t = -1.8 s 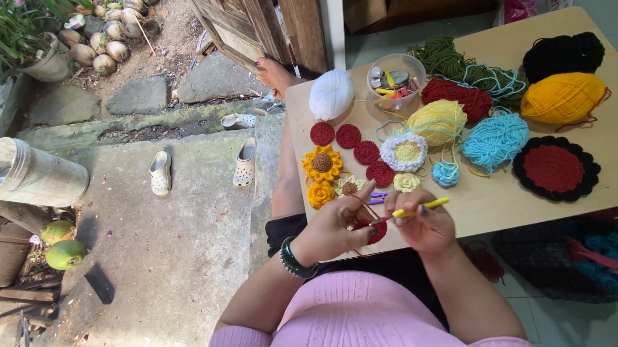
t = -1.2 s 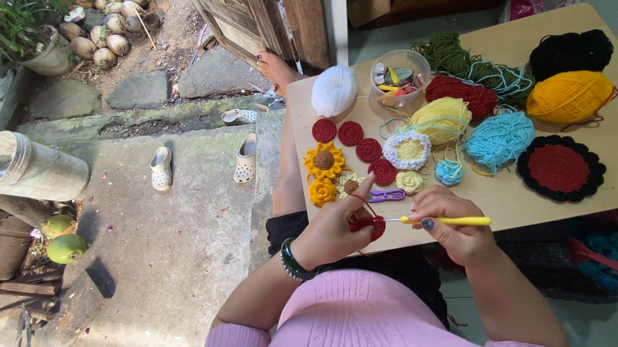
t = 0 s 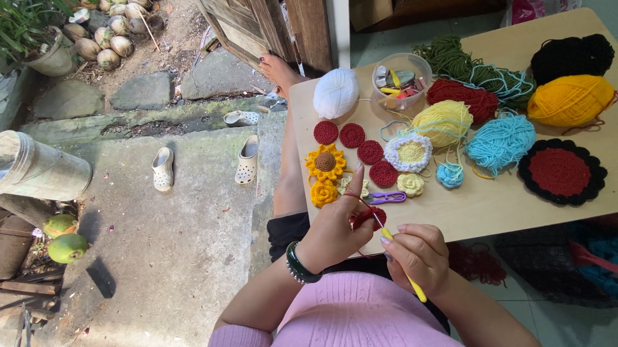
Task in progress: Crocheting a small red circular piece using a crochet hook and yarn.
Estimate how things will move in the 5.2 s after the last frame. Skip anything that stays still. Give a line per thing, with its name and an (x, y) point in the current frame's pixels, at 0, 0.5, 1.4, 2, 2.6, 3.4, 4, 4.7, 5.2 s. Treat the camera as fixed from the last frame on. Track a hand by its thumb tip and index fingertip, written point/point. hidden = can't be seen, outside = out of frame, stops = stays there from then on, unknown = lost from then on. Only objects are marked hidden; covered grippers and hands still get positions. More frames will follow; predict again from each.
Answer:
yellow crochet hook: (398, 255) (394, 254) (426, 234) (424, 255) (423, 238) (408, 212) (398, 211) (396, 209) (390, 214)
red crochet circle in progress with trailing yarn: (370, 218) (378, 223) (372, 229) (371, 230) (368, 232) (368, 220) (363, 215) (363, 218) (357, 221)
left hand: (369, 222)/(361, 168) (370, 223)/(357, 192) (376, 233)/(360, 168) (370, 223)/(362, 170) (361, 224)/(363, 170) (366, 218)/(336, 156) (363, 218)/(352, 166) (364, 225)/(351, 170) (364, 222)/(346, 165)
right hand: (387, 255)/(385, 242) (384, 250)/(384, 252) (413, 228)/(404, 222) (413, 255)/(401, 243) (416, 240)/(407, 234) (409, 213)/(404, 202) (399, 210)/(394, 198) (402, 209)/(394, 198) (396, 214)/(387, 203)

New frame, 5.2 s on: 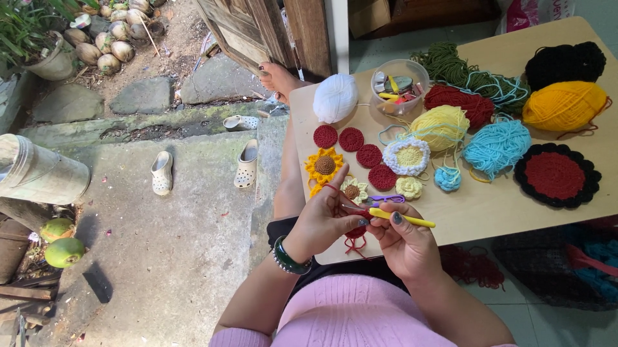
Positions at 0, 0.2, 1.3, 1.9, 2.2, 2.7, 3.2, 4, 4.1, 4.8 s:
yellow crochet hook: (389, 215) (391, 221) (425, 207) (407, 243) (391, 249) (393, 258) (395, 265) (404, 221) (406, 222) (396, 209)
red crochet circle in progress with trailing yarn: (356, 222) (356, 221) (369, 225) (364, 217) (369, 225) (362, 228) (356, 221) (358, 218) stops
left hand: (364, 223)/(346, 167) (367, 223)/(345, 165) (372, 235)/(358, 171) (367, 221)/(353, 167) (373, 233)/(355, 170) (358, 236)/(367, 231) (350, 223)/(363, 224) (367, 226)/(371, 187) (365, 221)/(370, 184) (370, 223)/(357, 175)
right hand: (395, 215)/(386, 205) (393, 221)/(385, 209) (421, 208)/(408, 210) (397, 235)/(390, 227) (383, 250)/(379, 235) (381, 256)/(379, 251) (383, 263)/(381, 260) (405, 217)/(396, 216) (407, 218)/(398, 216) (400, 204)/(388, 199)

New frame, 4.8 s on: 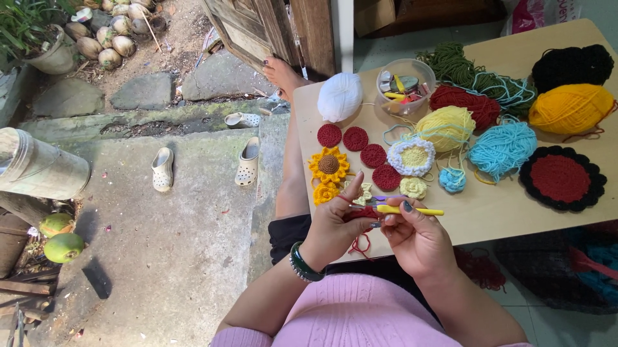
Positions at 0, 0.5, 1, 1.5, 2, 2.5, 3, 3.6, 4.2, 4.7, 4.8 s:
yellow crochet hook: (400, 210) (399, 214) (401, 210) (418, 205) (405, 209) (396, 203) (395, 209) (398, 219) (417, 243) (428, 247) (429, 244)
red crochet circle in progress with trailing yarn: (363, 215) (361, 218) (366, 213) (375, 216) (365, 219) (362, 213) (363, 212) (362, 218) (362, 234) (357, 238) (357, 237)
left hand: (374, 224)/(362, 175) (367, 225)/(372, 189) (379, 223)/(364, 165) (365, 241)/(363, 206) (380, 230)/(375, 175) (367, 210)/(352, 167) (368, 213)/(345, 167) (365, 215)/(357, 177) (365, 236)/(363, 192) (359, 239)/(371, 207) (358, 237)/(371, 205)
right hand: (404, 205)/(392, 200) (400, 208)/(388, 204) (402, 207)/(392, 201) (420, 201)/(409, 196) (405, 205)/(395, 200) (399, 200)/(389, 192) (398, 205)/(387, 195) (399, 223)/(393, 210) (407, 247)/(401, 239) (424, 255)/(413, 245) (424, 251)/(413, 240)

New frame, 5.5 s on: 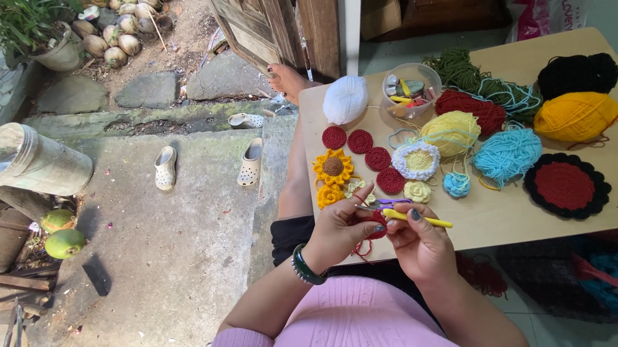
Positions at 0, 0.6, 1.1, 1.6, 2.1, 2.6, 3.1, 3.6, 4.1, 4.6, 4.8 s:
yellow crochet hook: (406, 217) (404, 225) (431, 243) (446, 246) (406, 221) (410, 218) (414, 220) (419, 211) (445, 227) (387, 246) (390, 251)
red crochet circle in progress with trailing yarn: (373, 225) (371, 216) (369, 236) (365, 241) (374, 220) (369, 221) (376, 216) (377, 229) (374, 232) (371, 223) (362, 225)
left hand: (382, 229)/(373, 184) (380, 219)/(374, 215) (375, 238)/(379, 203) (368, 241)/(379, 228) (380, 226)/(365, 169) (374, 225)/(362, 171) (384, 223)/(387, 196) (381, 239)/(384, 189) (374, 236)/(381, 189) (377, 230)/(383, 191) (366, 229)/(376, 189)
right hand: (413, 213)/(401, 206) (405, 227)/(398, 215) (429, 251)/(416, 243) (442, 256)/(429, 248) (411, 220)/(401, 212) (415, 216)/(405, 208) (413, 218)/(409, 210) (427, 209)/(421, 210) (428, 225)/(419, 227) (374, 237)/(377, 237) (376, 246)/(375, 243)

